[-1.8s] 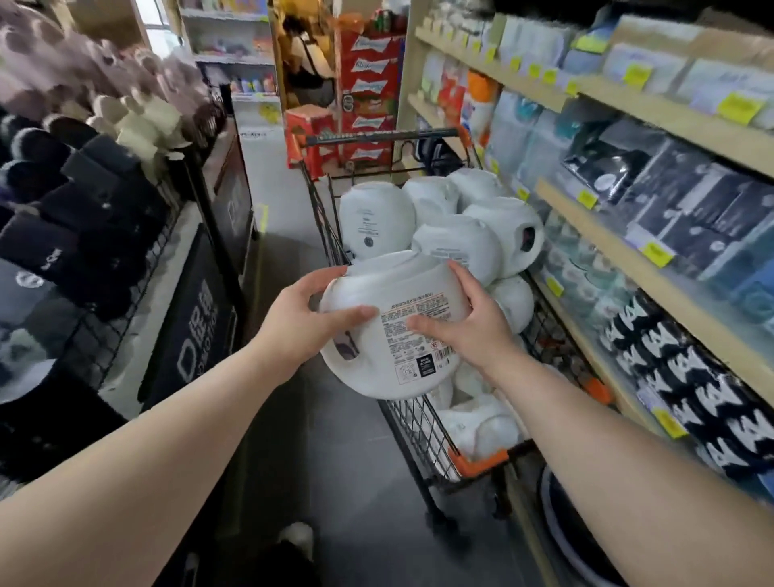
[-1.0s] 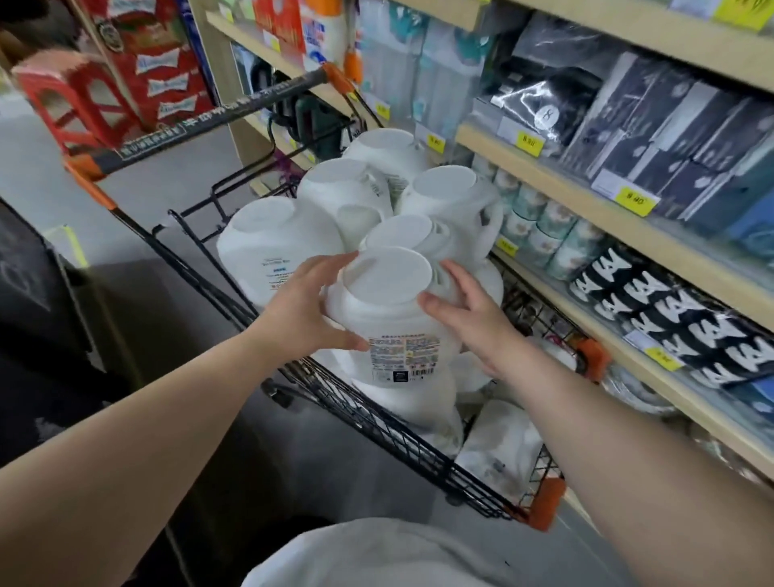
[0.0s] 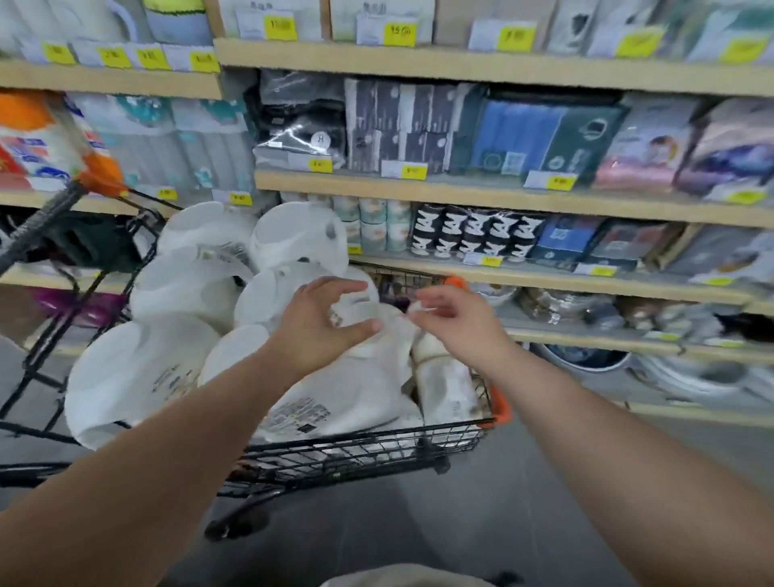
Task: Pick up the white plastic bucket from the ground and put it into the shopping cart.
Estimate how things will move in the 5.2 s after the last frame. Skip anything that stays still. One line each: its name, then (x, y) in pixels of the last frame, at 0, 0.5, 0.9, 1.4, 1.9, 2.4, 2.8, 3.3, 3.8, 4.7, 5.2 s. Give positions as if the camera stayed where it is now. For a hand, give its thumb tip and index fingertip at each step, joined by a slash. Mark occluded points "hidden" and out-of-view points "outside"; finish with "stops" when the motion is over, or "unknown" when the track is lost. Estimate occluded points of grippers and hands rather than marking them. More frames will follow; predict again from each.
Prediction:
left hand: (381, 323)/(369, 286) outside outside outside outside outside outside outside outside outside outside
right hand: (409, 313)/(412, 294) outside outside outside outside outside outside outside outside outside outside

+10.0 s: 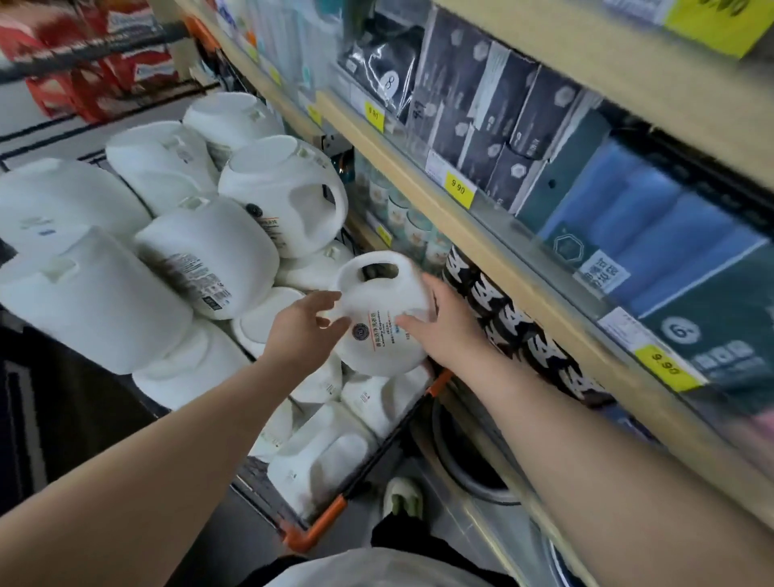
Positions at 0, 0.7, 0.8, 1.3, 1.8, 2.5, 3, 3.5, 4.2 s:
left hand: (350, 317)/(339, 294) outside outside unknown
right hand: (395, 312)/(415, 266) outside outside unknown

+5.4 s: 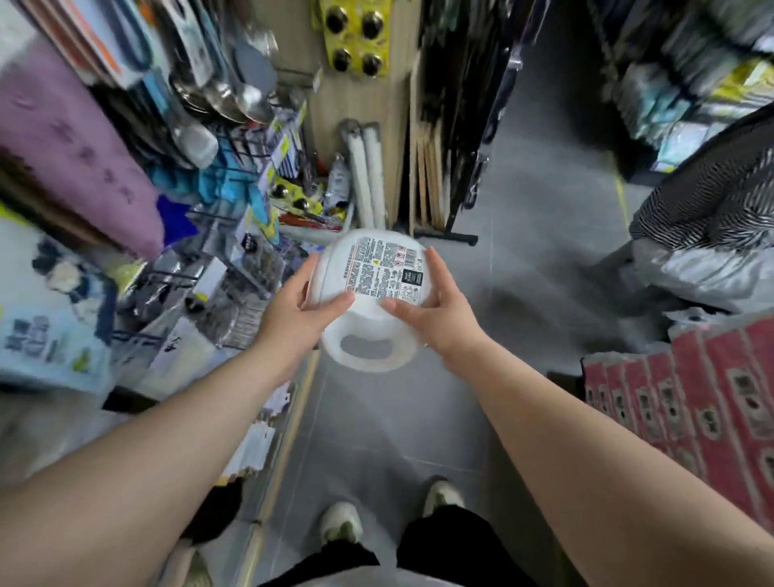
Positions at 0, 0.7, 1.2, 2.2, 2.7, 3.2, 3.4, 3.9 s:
white plastic detergent jug: (373, 300) (226, 468) hidden hidden hidden hidden hidden hidden
left hand: (353, 294)/(325, 254) (194, 514)/(61, 537) unknown
right hand: (383, 304)/(425, 251) (249, 455)/(195, 355) unknown

